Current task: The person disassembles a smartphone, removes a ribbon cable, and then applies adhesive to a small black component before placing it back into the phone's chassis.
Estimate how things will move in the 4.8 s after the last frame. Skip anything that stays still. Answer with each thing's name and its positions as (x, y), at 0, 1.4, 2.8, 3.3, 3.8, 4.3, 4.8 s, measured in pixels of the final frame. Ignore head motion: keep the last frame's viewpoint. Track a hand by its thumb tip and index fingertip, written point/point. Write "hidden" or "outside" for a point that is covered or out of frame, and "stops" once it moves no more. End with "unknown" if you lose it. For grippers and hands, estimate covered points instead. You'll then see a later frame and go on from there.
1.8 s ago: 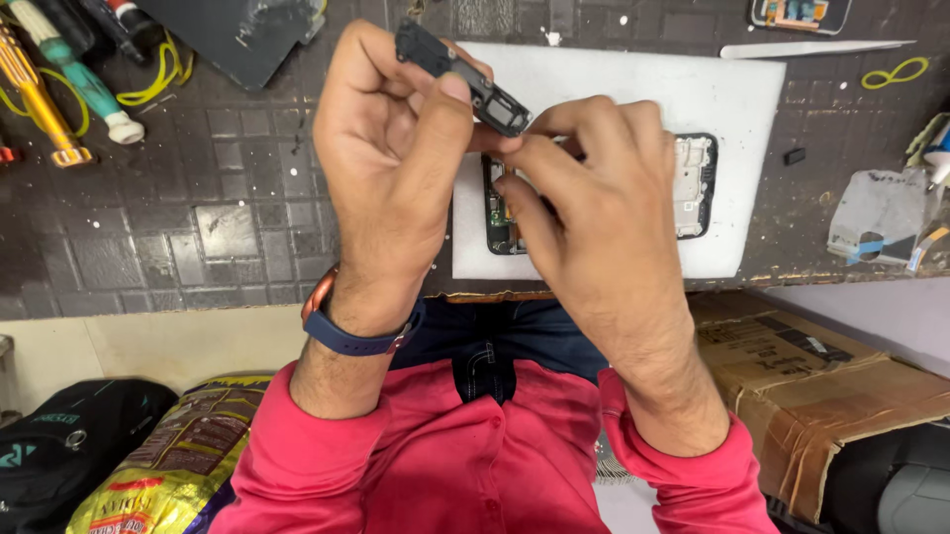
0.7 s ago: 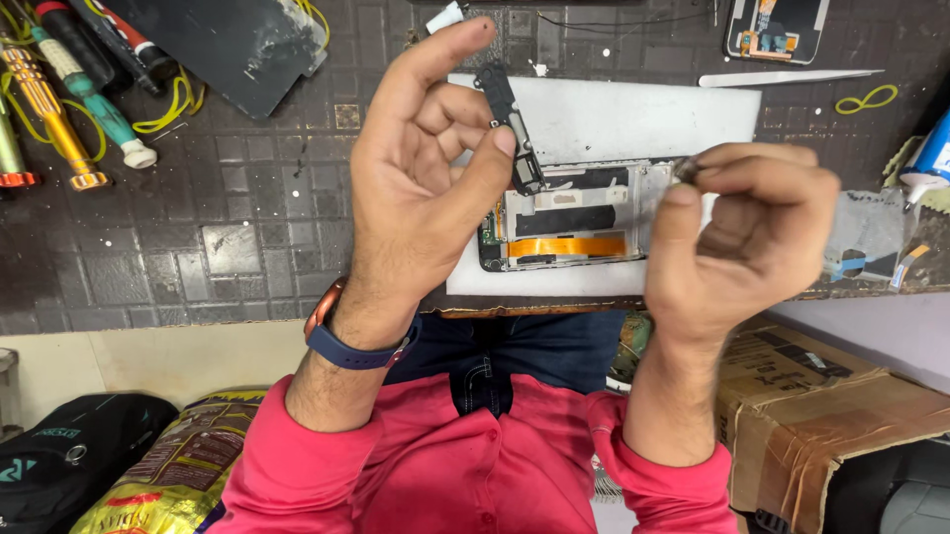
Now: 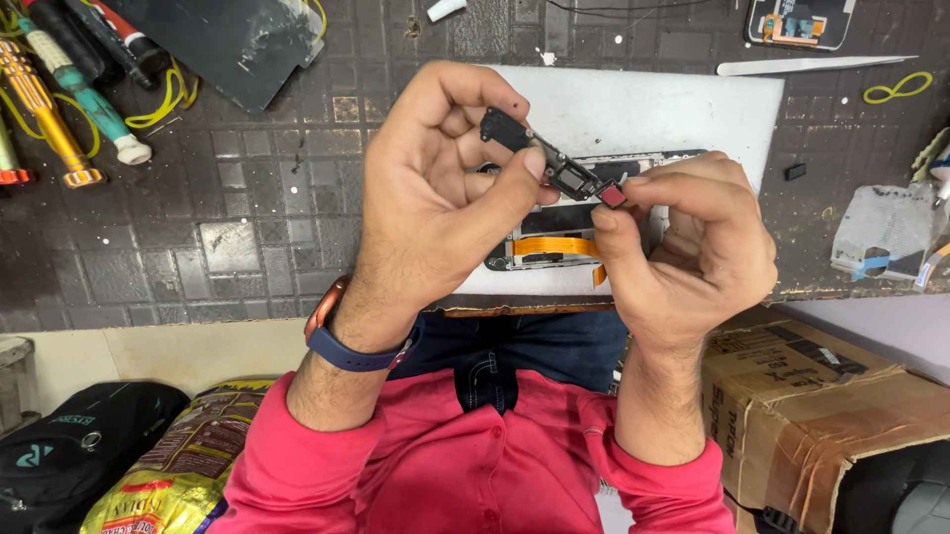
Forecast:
black plastic speaker housing: (543, 154) (543, 169) (611, 211) (520, 135) (684, 174) (641, 186) (587, 206)
small rectangular speaker with red face: (612, 194) (584, 194) (670, 213) (585, 146) hidden hidden hidden
left hand: (538, 156)/(516, 116) (547, 178)/(544, 142) (631, 219)/(632, 170) (562, 154)/(552, 129) (749, 188)/(718, 118) (692, 208)/(689, 173) (619, 217)/(628, 194)
right hand: (604, 192)/(645, 186) (582, 197)/(617, 179) (664, 198)/(687, 176) (796, 238)/(770, 207) outside outside (909, 184)/outside

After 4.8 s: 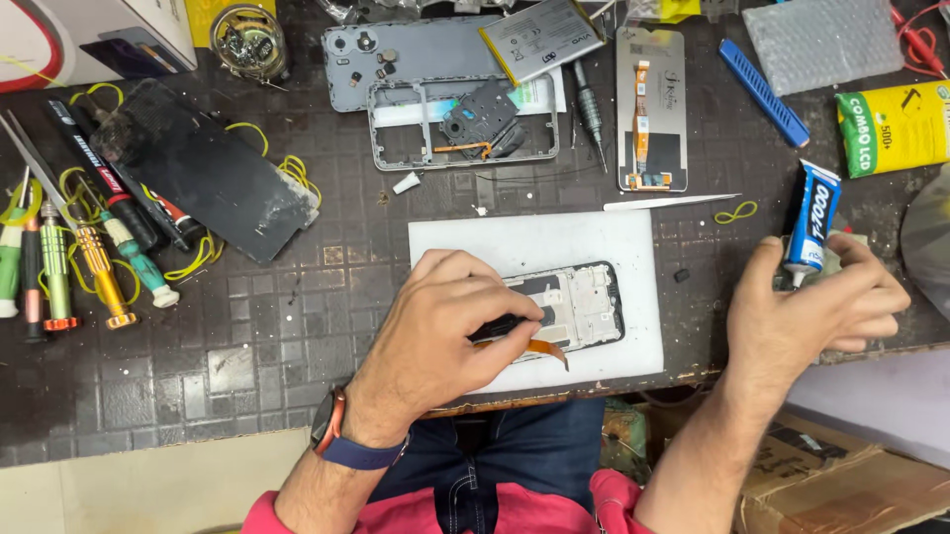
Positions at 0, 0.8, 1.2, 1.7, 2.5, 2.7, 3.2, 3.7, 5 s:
blue and white glue tube: (812, 217) (886, 231) (939, 241) (395, 417) (466, 422) (482, 394) (489, 405) stops
small white glue cap: (405, 182) (405, 182) (405, 182) (405, 182) (515, 212) (557, 223) (584, 436) (574, 443) (576, 441)
left hand: (524, 332)/(527, 315) (529, 315)/(530, 303) (524, 344)/(510, 303) (466, 388)/(444, 362) (502, 483)/(497, 394) (522, 430)/(494, 374) (524, 436)/(500, 384) stops
right hand: (772, 267)/(832, 249) (882, 268)/(856, 275) (898, 296)/(896, 298) (503, 314)/(512, 265) (405, 192)/(411, 182) (559, 244)/(563, 229) (623, 448)/(600, 424) (613, 446)/(592, 428) (615, 447)/(595, 425)

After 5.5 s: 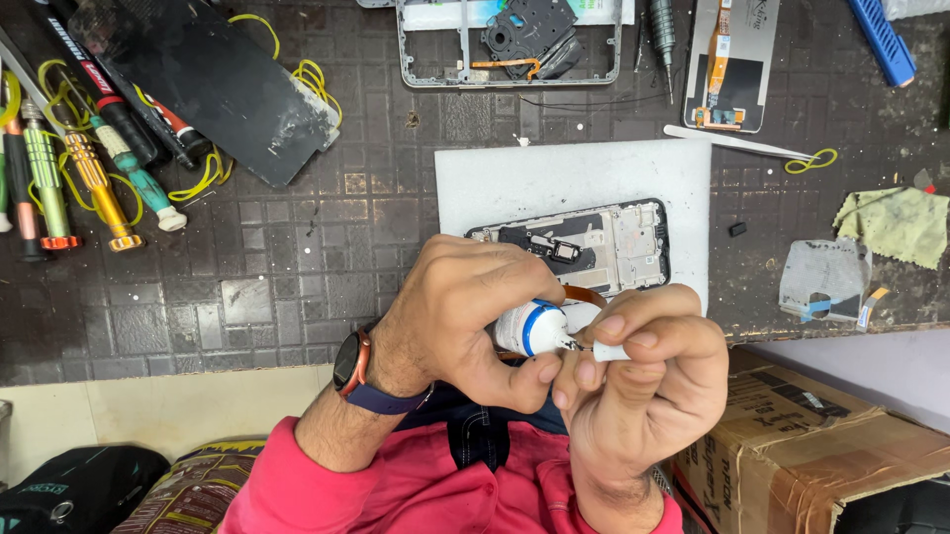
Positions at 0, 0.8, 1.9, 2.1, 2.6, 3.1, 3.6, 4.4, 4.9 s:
blue and white glue tube: (521, 328) (533, 330) (929, 172) (919, 158) (877, 156) (861, 164) stops
small white glue cap: (612, 352) (618, 357) (920, 71) (942, 50) (874, 48) (900, 69) stops
left hand: (551, 357)/(541, 303) (570, 376)/(535, 296) (318, 289)/(415, 233) (317, 273)/(421, 236) (325, 255)/(432, 244) (501, 273)/(480, 219) (471, 328)/(466, 253) (484, 320)/(473, 253) (484, 314)/(476, 253)
right hand: (651, 355)/(630, 345) (603, 365)/(639, 334) (938, 206)/(923, 218) (919, 207)/(932, 205) (876, 201)/(904, 187) (874, 202)/(899, 186) (877, 197)/(894, 184) (877, 199)/(890, 187) (875, 203)/(884, 187)

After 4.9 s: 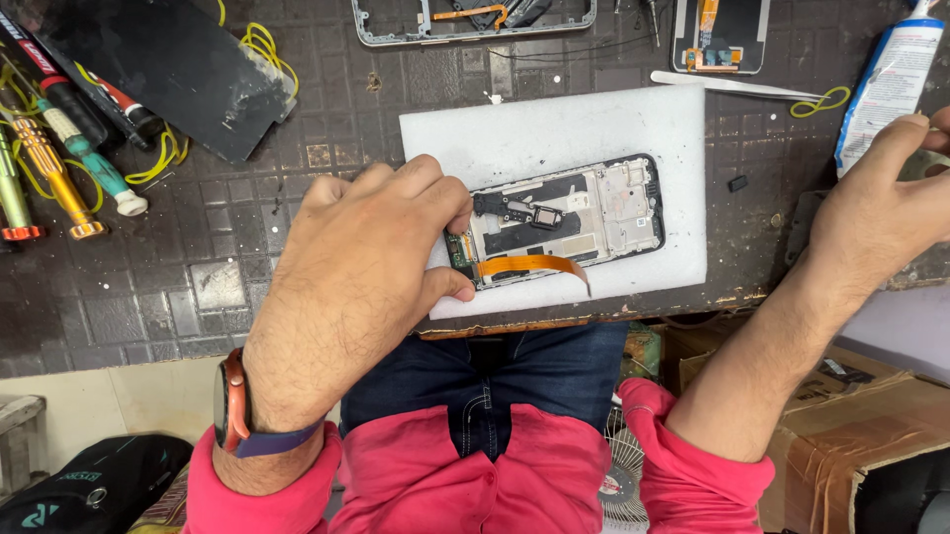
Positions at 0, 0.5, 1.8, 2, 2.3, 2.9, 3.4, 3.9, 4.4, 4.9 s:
orange ribbon cable with small circuit board: (527, 263) (527, 263) (555, 267) (573, 277) (541, 307) (455, 291) (508, 297) (518, 295) (511, 275) (514, 275)
small black rubber cover: (738, 182) (738, 182) (738, 182) (738, 182) (738, 182) hidden hidden (784, 185) (670, 169) (667, 193)
left hand: (470, 291)/(456, 227) (475, 303)/(466, 228) (480, 310)/(462, 227) (495, 335)/(459, 239) (487, 318)/(452, 273) (426, 270)/(391, 277) (615, 280)/(619, 239) (608, 271)/(619, 234) (615, 232)/(611, 194) (619, 220)/(612, 179)
right hand: (909, 147)/(920, 128) (932, 147)/(923, 139) (544, 256)/(545, 267) (563, 260)/(565, 268) (526, 283)/(540, 290) (757, 216)/(759, 195) (758, 206)/(765, 202) (787, 173)/(797, 180) (672, 167)/(713, 164) (679, 190)/(723, 185)

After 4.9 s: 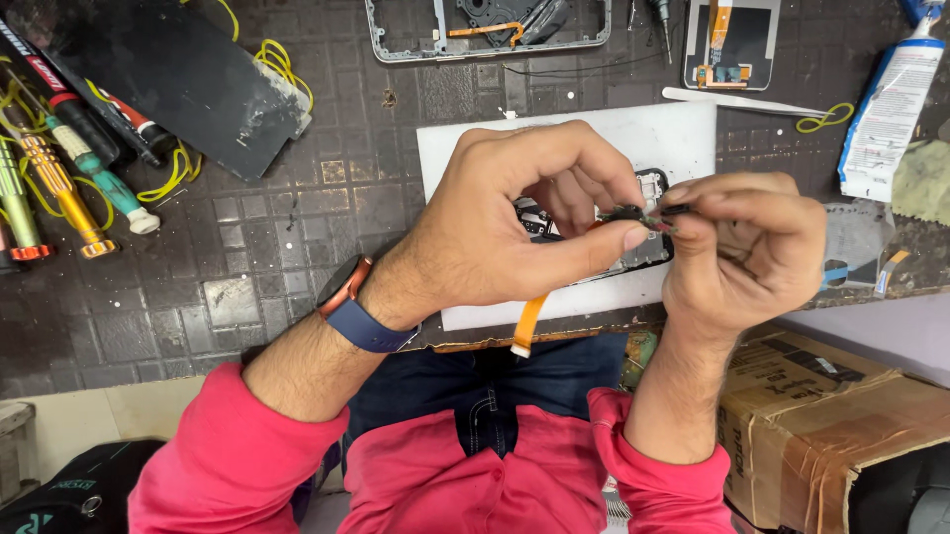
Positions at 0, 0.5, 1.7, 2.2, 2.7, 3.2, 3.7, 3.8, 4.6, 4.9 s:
orange ribbon cable with small circuit board: (534, 304) (589, 282) (587, 236) (577, 240) (560, 241) (555, 241) (627, 222) (629, 224) (631, 223) (636, 245)
small black rubber cover: (675, 211) (702, 210) (672, 229) (679, 228) (657, 231) (659, 223) (659, 216) (661, 216) (687, 224) (681, 229)
left hand: (631, 241)/(625, 201) (631, 235)/(620, 207) (627, 243)/(614, 219) (615, 244)/(615, 227) (610, 242)/(619, 221) (612, 240)/(623, 218) (614, 227)/(631, 206) (617, 231)/(634, 206) (617, 231)/(635, 206) (628, 254)/(662, 207)
right hand: (687, 207)/(729, 202) (704, 208)/(739, 204) (680, 234)/(713, 209) (674, 233)/(712, 214) (653, 227)/(689, 215) (663, 218)/(692, 212) (648, 209)/(683, 207) (651, 208)/(686, 205) (657, 219)/(707, 224) (657, 225)/(704, 236)

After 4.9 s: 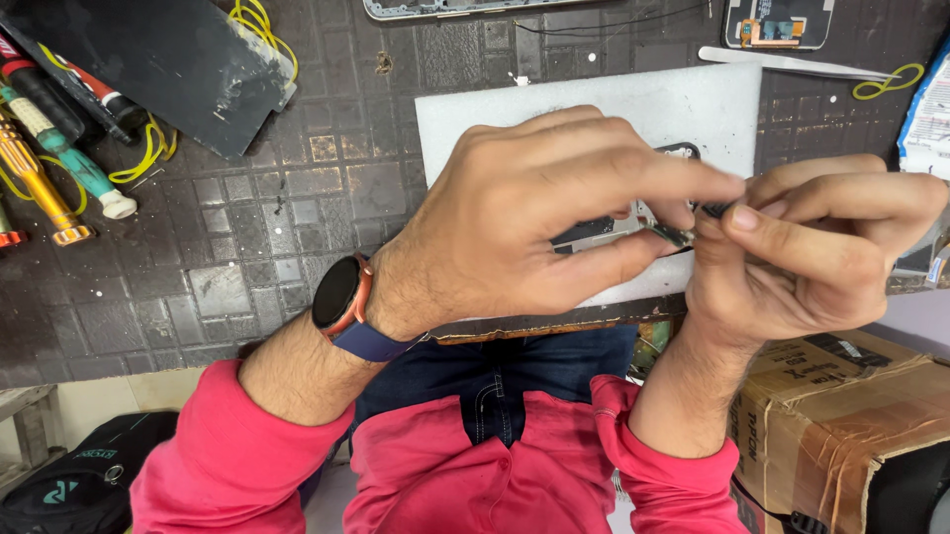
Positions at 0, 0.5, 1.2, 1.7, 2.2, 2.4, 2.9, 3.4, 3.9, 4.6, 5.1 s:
orange ribbon cable with small circuit board: (668, 234) (668, 239) (660, 217) (654, 196) (654, 204) (653, 212) (566, 297) (548, 295) (536, 288) (548, 291) (533, 313)
small black rubber cover: (717, 209) (728, 220) (761, 210) (706, 212) (700, 210) (700, 207) (705, 211) (703, 229) (701, 228) (697, 242) (702, 232)
left hand: (657, 243)/(704, 191) (652, 252)/(716, 208) (654, 233)/(690, 200) (662, 221)/(674, 180) (650, 212)/(672, 182) (649, 215)/(668, 194) (647, 233)/(667, 206) (657, 227)/(667, 198) (660, 235)/(673, 197) (656, 242)/(678, 214) (678, 246)/(680, 191)
right hand: (689, 205)/(745, 219) (714, 222)/(769, 209) (757, 220)/(808, 201) (698, 214)/(752, 188) (693, 217)/(733, 192) (699, 221)/(730, 190) (705, 224)/(756, 193) (681, 229)/(725, 195) (683, 239)/(725, 200) (665, 250)/(712, 205) (665, 236)/(744, 197)

